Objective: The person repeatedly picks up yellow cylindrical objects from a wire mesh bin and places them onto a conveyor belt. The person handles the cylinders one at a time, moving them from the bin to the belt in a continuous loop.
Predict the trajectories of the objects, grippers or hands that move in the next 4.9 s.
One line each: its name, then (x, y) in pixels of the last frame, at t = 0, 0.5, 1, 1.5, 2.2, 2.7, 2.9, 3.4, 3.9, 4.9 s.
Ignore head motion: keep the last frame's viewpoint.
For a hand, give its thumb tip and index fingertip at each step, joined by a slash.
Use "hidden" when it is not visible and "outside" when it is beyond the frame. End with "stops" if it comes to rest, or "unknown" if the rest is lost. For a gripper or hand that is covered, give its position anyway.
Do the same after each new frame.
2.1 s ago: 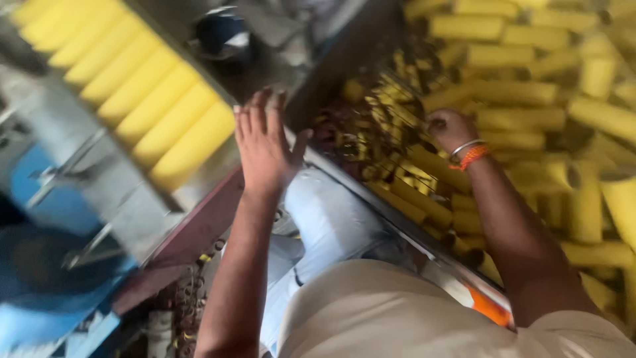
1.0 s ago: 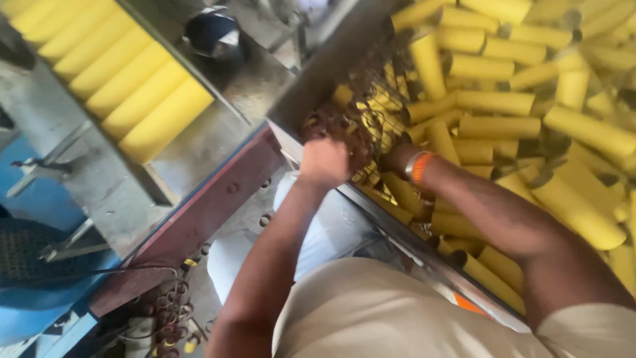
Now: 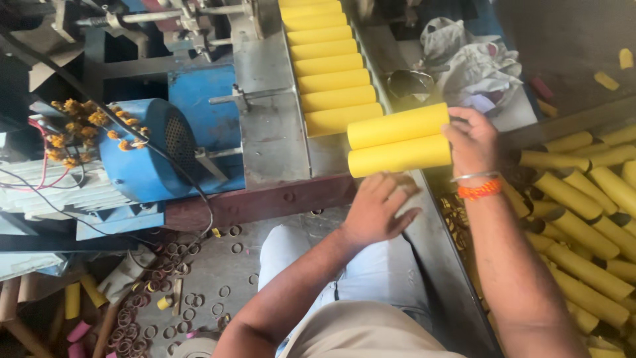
pair of yellow tubes: (399, 140) (362, 133) (342, 107) stops
pair of yellow tubes: hidden hidden hidden hidden (458, 275) (490, 145) (423, 134) (358, 136) (339, 102) (339, 102)
left hand: (418, 210)/(418, 189) (364, 166)/(354, 114) (475, 225)/(486, 182) (475, 232)/(482, 204) (474, 227)/(479, 206) (419, 183)/(406, 168) (421, 190)/(406, 160) (361, 168)/(358, 114) (477, 225)/(493, 178) (474, 234)/(481, 208)
right hand: (444, 129)/(448, 112) (421, 130)/(422, 125) (487, 272)/(497, 260) (454, 248)/(445, 237) (466, 254)/(459, 251) (554, 143)/(558, 129) (472, 124)/(476, 106) (425, 128)/(429, 126) (482, 276)/(493, 275) (559, 241)/(554, 234)

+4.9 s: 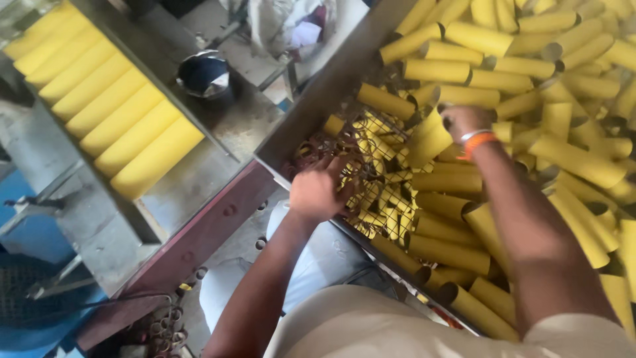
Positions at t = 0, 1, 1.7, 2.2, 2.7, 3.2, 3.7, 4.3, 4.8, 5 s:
pair of yellow tubes: (429, 137) (216, 162) (174, 173) (118, 126) stops
pair of yellow tubes: hidden hidden hidden (429, 130) (416, 131) (384, 144) (358, 121) (175, 179) (160, 168) (160, 168)
left hand: (355, 184)/(348, 155) (259, 204)/(216, 179) (231, 178)/(187, 140) (358, 181)/(339, 142) (353, 174)/(339, 146) (347, 172)/(335, 151) (322, 184)/(289, 154) (220, 184)/(170, 143) (320, 182)/(301, 135) (359, 196)/(346, 153)
right hand: (447, 117)/(441, 114) (252, 120)/(242, 116) (360, 117)/(354, 109) (351, 190)/(346, 176) (426, 128)/(425, 117) (412, 148)/(413, 144) (424, 83)/(426, 61) (215, 126)/(213, 122) (434, 162)/(436, 152) (428, 197)/(429, 181)

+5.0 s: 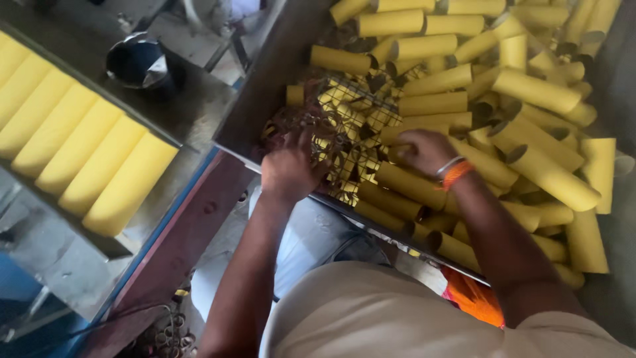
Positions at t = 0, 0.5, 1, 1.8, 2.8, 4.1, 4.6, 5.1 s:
pair of yellow tubes: (409, 179) (398, 181) (389, 153) (177, 139) (41, 112) stops
pair of yellow tubes: hidden hidden hidden hidden (403, 139) (330, 82) (208, 133) (139, 168)
left hand: (329, 161)/(308, 119) (326, 166)/(308, 134) (325, 162)/(313, 134) (225, 172)/(146, 133) (325, 161)/(296, 116) (289, 182)/(254, 144) (228, 211)/(176, 195) (180, 180)/(97, 145)
right hand: (400, 152)/(399, 137) (378, 169)/(405, 155) (404, 139)/(398, 132) (199, 95)/(187, 79) (424, 135)/(435, 122) (374, 60)/(368, 33) (238, 91)/(220, 62) (142, 133)/(135, 130)

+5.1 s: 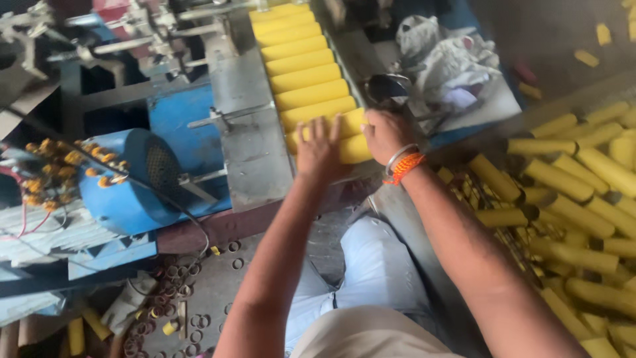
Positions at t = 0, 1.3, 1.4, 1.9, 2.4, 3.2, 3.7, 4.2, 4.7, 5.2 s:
pair of yellow tubes: (333, 141) (310, 99) stops
pair of yellow tubes: hidden (571, 281) (571, 281) (547, 263) (502, 167) (327, 141) (319, 120) stops
pair of yellow tubes: hidden (499, 205) (499, 205) (499, 205) (499, 205) (499, 205) (501, 220) (498, 195) (517, 202) (422, 149)
left hand: (353, 168)/(337, 112) (477, 248)/(480, 218) (478, 248)/(481, 219) (472, 243)/(477, 219) (462, 220)/(469, 163) (403, 185)/(406, 138) (477, 241)/(477, 211) (482, 249)/(474, 223) (480, 235)/(480, 212) (415, 224)/(411, 197)
right hand: (367, 125)/(365, 120) (623, 308)/outside (625, 313)/outside (569, 268)/(580, 260) (555, 174)/(568, 151) (464, 208)/(466, 202) (510, 234)/(538, 223) (512, 216)/(523, 213) (559, 212)/(571, 201) (476, 146)/(489, 120)

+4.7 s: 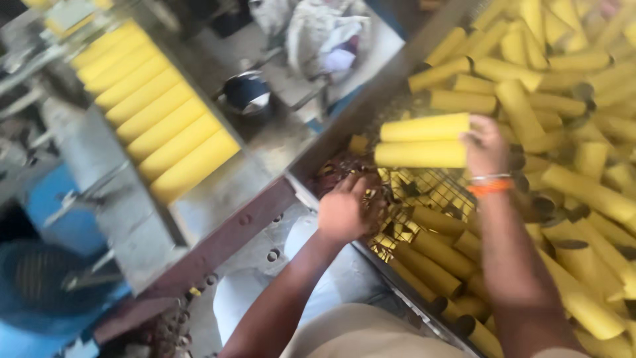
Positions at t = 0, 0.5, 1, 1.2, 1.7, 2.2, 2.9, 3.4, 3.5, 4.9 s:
pair of yellow tubes: (422, 141) (285, 146) (214, 184) (219, 177) (187, 169) stops
pair of yellow tubes: hidden hidden hidden hidden hidden hidden (409, 186) (409, 148) (387, 139) (179, 172)
left hand: (381, 201)/(374, 178) (295, 232)/(270, 214) (265, 189)/(205, 147) (246, 200)/(211, 159) (373, 223)/(374, 175) (404, 229)/(400, 212) (402, 230)/(402, 213) (379, 237)/(376, 216) (359, 242)/(352, 222) (377, 245)/(375, 209)
right hand: (461, 135)/(468, 119) (326, 124)/(326, 93) (241, 143)/(229, 133) (263, 147)/(259, 141) (434, 220)/(439, 209) (537, 144)/(585, 145) (429, 192)/(432, 185) (447, 133)/(445, 125) (439, 119)/(440, 103) (478, 251)/(476, 246)

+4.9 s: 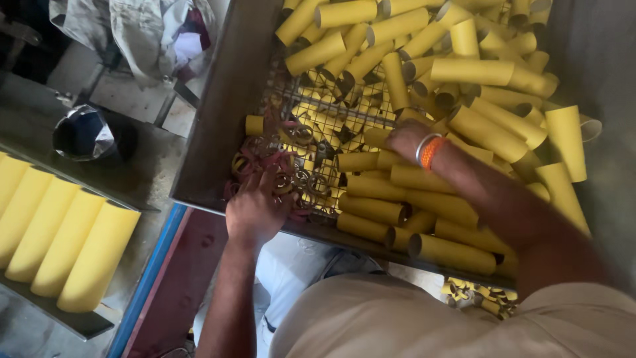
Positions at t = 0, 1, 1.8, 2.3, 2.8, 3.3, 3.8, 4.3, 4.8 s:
pair of yellow tubes: (370, 173) (370, 140) (99, 230) (103, 236) (35, 264) stops
pair of yellow tubes: hidden hidden hidden hidden (345, 227) (344, 226) (216, 236) outside outside
left hand: (293, 196)/(274, 164) (292, 191)/(272, 172) (187, 242)/(119, 241) (146, 242)/(80, 222) (282, 196)/(264, 164) (280, 199)/(261, 186) (253, 199)/(231, 176) (136, 284)/(77, 294) (136, 268)/(102, 275)
right hand: (396, 147)/(394, 144) (397, 128)/(399, 106) (133, 147)/(111, 131) (187, 157)/(180, 147) (356, 159)/(353, 149) (339, 189)/(330, 184) (319, 105)/(295, 100) (162, 137)/(150, 123) (152, 151)/(137, 140)

